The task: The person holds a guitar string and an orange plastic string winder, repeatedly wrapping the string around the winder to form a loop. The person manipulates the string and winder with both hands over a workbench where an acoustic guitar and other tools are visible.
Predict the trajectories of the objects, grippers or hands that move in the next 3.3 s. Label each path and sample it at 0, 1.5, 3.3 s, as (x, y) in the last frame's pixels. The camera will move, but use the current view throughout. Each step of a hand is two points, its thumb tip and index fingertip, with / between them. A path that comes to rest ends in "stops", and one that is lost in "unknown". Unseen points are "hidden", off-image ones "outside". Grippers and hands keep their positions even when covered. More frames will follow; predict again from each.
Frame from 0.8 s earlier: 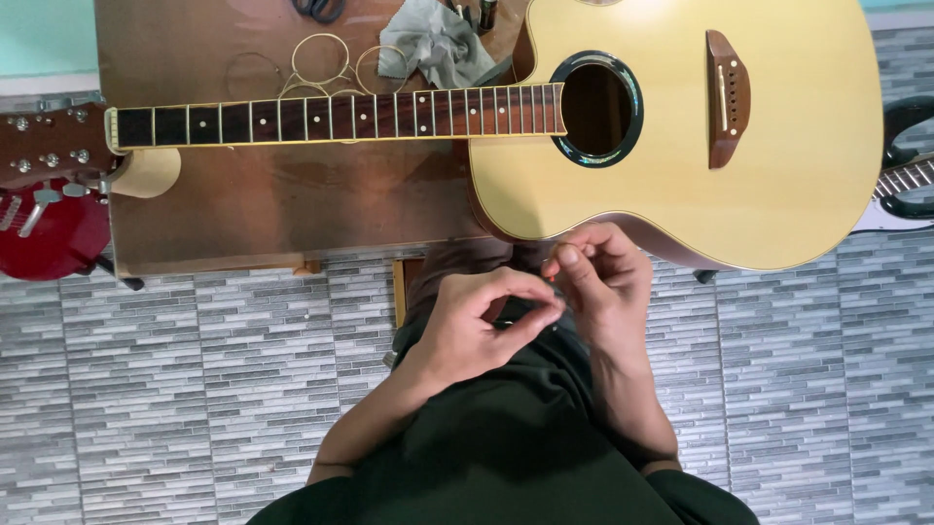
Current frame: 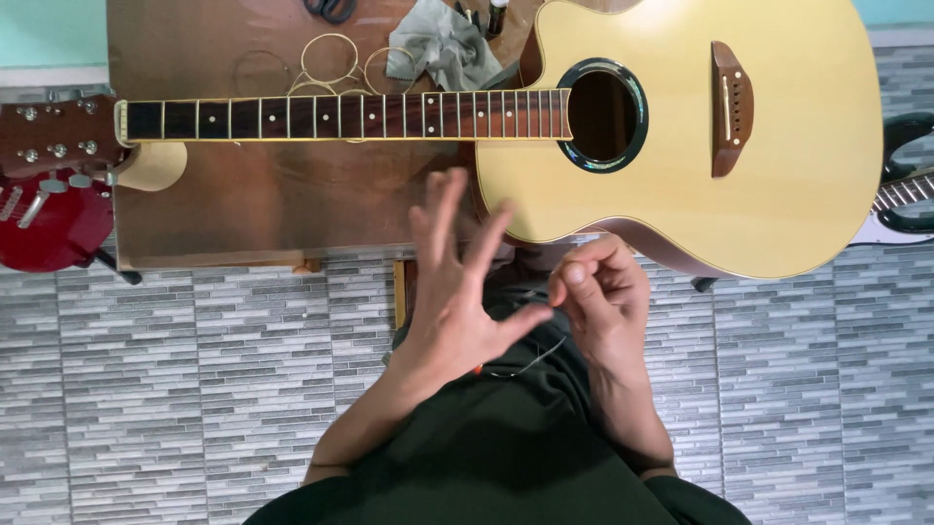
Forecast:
thin metal guitar string: (534, 360) (538, 229) (319, 205)
left hand: (560, 311)/(511, 202) (352, 258)/(364, 261) (78, 369)/(77, 355)
right hand: (570, 266)/(575, 272) (750, 193)/(741, 203) (623, 110)/(607, 110)

